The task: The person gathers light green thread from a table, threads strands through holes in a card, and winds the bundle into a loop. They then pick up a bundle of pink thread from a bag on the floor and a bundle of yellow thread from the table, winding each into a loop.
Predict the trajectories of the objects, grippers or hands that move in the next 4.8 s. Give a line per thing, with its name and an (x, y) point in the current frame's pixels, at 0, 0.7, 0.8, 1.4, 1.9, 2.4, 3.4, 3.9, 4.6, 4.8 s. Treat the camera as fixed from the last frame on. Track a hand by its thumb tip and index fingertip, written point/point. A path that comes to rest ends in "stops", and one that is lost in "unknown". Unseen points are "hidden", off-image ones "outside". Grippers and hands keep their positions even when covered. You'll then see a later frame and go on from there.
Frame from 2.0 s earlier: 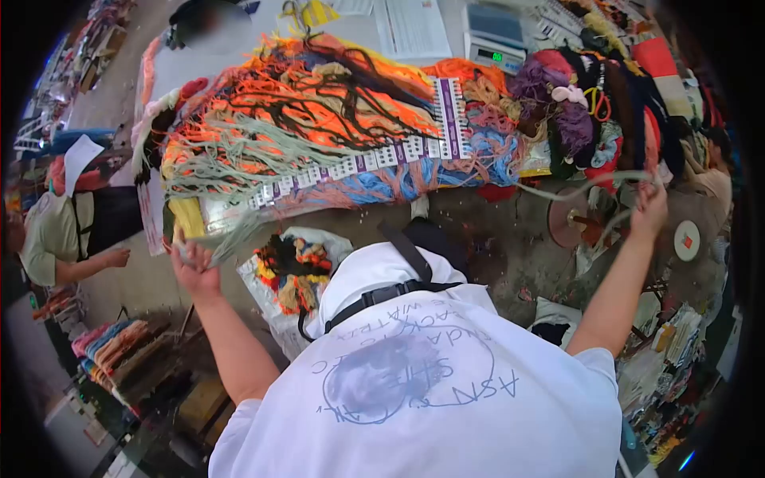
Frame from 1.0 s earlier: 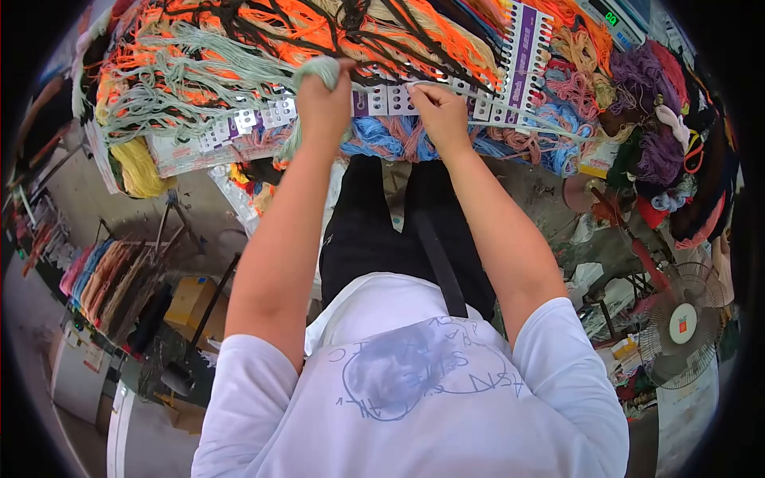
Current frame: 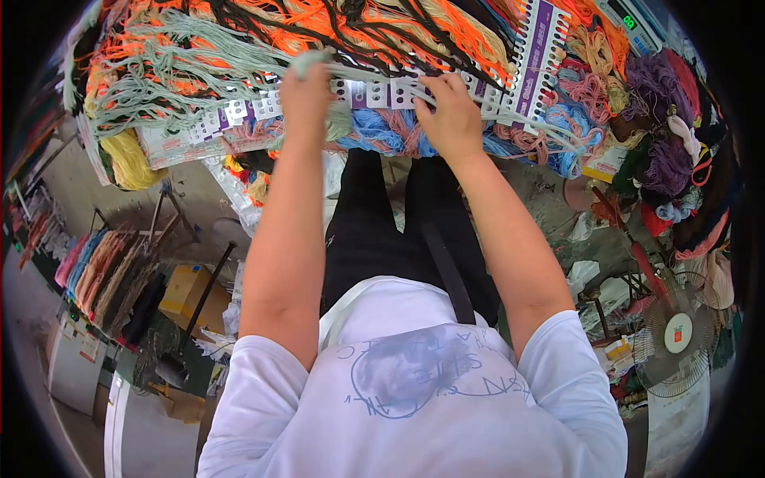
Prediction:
light green thread bundle: (311, 67) (336, 71) (242, 105) (55, 393) hidden hidden hidden outside hidden hidden
left hand: (325, 67)/(329, 64) (374, 82)/(368, 85) (227, 86)/(228, 89) unknown
right hand: (421, 100)/(423, 82) (425, 91)/(424, 79) (427, 87)/(427, 76) (468, 107)/(462, 93) (575, 169)/(559, 154) unknown

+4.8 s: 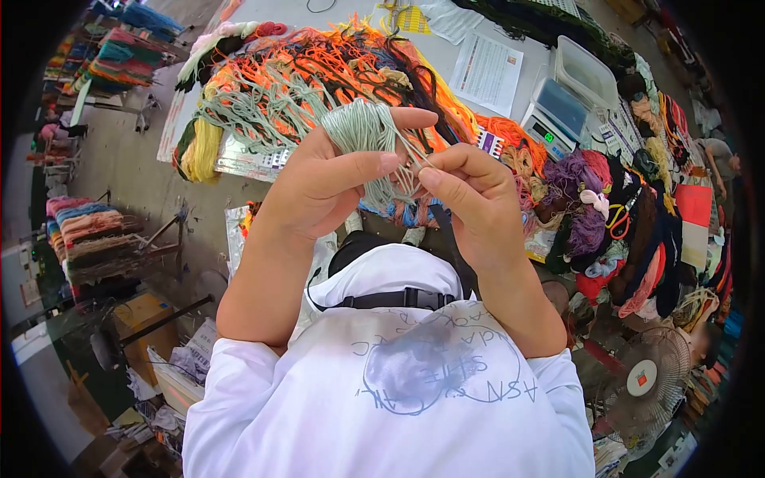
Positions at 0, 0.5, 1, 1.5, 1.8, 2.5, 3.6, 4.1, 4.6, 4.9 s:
light green thread bundle: (366, 134) (355, 125) (366, 124) (368, 128) (359, 127) (325, 135) (351, 147) (356, 149) (362, 140) (368, 141)
left hand: (398, 157)/(421, 117) (392, 151)/(410, 109) (399, 123)/(421, 106) (380, 107)/(421, 107) (399, 144)/(412, 100) (231, 109)/(247, 103) (401, 177)/(402, 174) (408, 174)/(406, 176) (370, 147)/(378, 145) (402, 168)/(401, 167)
right hand: (428, 176)/(422, 172) (428, 158)/(422, 151) (436, 155)/(435, 146) (410, 172)/(411, 166) (411, 170)/(408, 167) (580, 190)/(567, 173) (414, 175)/(416, 178) (414, 181)/(414, 176) (423, 173)/(425, 170) (419, 175)/(421, 169)

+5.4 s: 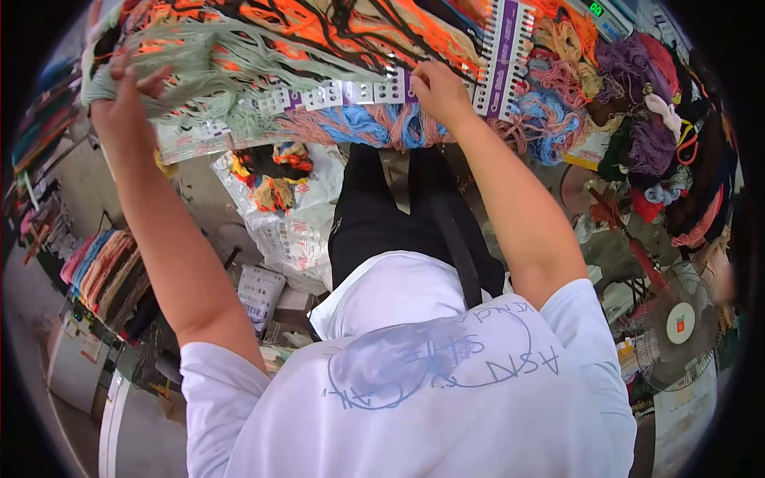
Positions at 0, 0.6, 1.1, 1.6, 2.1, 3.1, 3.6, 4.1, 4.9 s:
light green thread bundle: (173, 78) (265, 266) (250, 389) outside outside outside (279, 460) outside (225, 160)
left hand: (136, 65)/(135, 61) (179, 244)/(393, 185) (169, 445)/(469, 297) outside outside/(584, 420) outside/(564, 459) outside/(553, 315) outside (43, 174)/(43, 185)
right hand: (417, 77)/(418, 75) (398, 281)/(368, 247) (427, 402)/(414, 356) (487, 468)/(452, 444) (520, 471)/(491, 472) outside (414, 457)/(421, 407) outside (675, 241)/(678, 238)

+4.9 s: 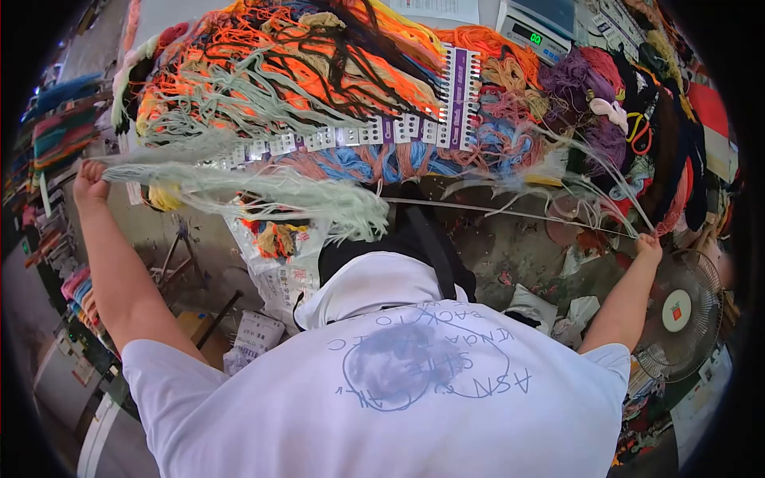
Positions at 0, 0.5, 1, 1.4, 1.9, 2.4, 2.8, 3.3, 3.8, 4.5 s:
light green thread bundle: (239, 189) (265, 98) (324, 116) (327, 117) (335, 105) (258, 100) (322, 97) (327, 113) (316, 112) (314, 115)
left hand: (84, 161)/(83, 169) (327, 111)/(333, 109) (396, 126)/(395, 126) (394, 125)/(392, 126) (380, 118)/(387, 110) (223, 93)/(225, 94) (336, 94)/(362, 91) (331, 99)/(380, 98) (355, 114)/(379, 101) (345, 117)/(381, 94)
right hand: (653, 233)/(655, 230) (565, 141)/(560, 129) (404, 122)/(407, 123) (408, 130)/(406, 124) (416, 126)/(418, 119) (418, 122)/(420, 119) (364, 124)/(362, 113) (387, 126)/(372, 131) (407, 146)/(380, 144) (425, 143)/(391, 135)

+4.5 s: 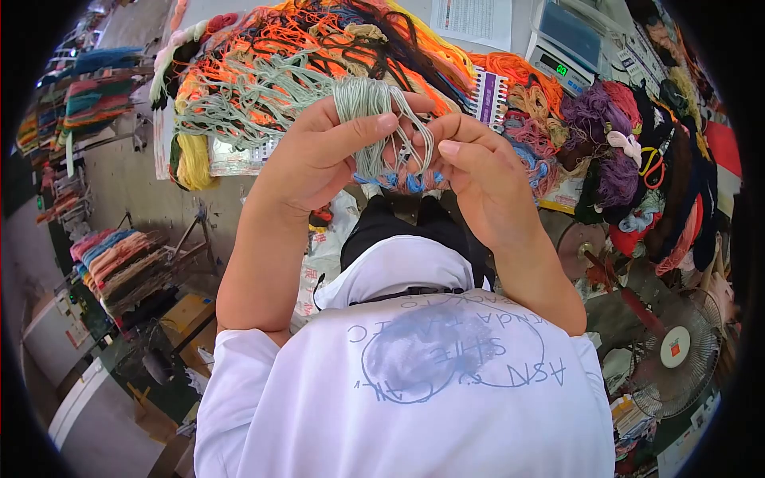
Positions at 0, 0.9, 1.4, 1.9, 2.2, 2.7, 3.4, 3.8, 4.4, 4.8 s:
light green thread bundle: (363, 110) (356, 118) (352, 119) (314, 113) (236, 113) (358, 99) (371, 112) (370, 100) (386, 96) (304, 75)
left hand: (389, 114)/(418, 101) (370, 101)/(406, 99) (368, 110)/(403, 105) (187, 103)/(185, 115) (136, 109)/(132, 120) (428, 137)/(427, 132) (439, 139)/(434, 139) (370, 105)/(376, 106) (432, 132)/(426, 127) (275, 59)/(275, 61)
right hand: (448, 144)/(422, 135) (426, 132)/(423, 132) (412, 168)/(414, 157) (625, 209)/(622, 208) (645, 289)/(645, 289) (493, 144)/(488, 144) (446, 146)/(446, 142) (456, 148)/(455, 140) (456, 143)/(458, 132) (457, 142)/(459, 133)

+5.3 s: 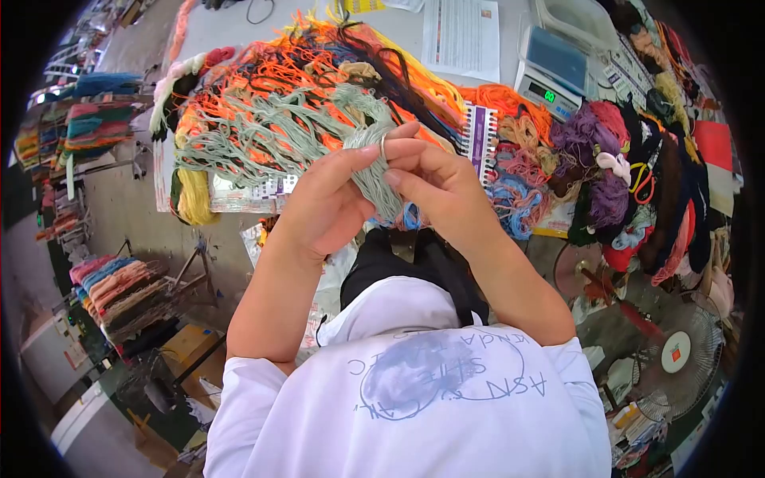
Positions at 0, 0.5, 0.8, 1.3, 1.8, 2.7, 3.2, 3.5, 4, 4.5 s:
light green thread bundle: (368, 153) (343, 143) (336, 150) (333, 146) (331, 159) (327, 167) (335, 164) (336, 162) (344, 165) (321, 147)
left hand: (370, 143)/(409, 142) (387, 176)/(393, 119) (378, 178)/(388, 122) (375, 181)/(383, 120) (380, 191)/(384, 129) (375, 199)/(380, 140) (384, 189)/(384, 149) (387, 192)/(381, 180) (222, 135)/(228, 146) (209, 101)/(201, 102)
right hand: (390, 181)/(385, 167) (415, 186)/(404, 192) (413, 198)/(404, 199) (421, 197)/(405, 186) (399, 212)/(397, 204) (408, 210)/(398, 201) (409, 225)/(403, 219) (422, 213)/(416, 208) (604, 228)/(598, 226) (625, 288)/(620, 291)

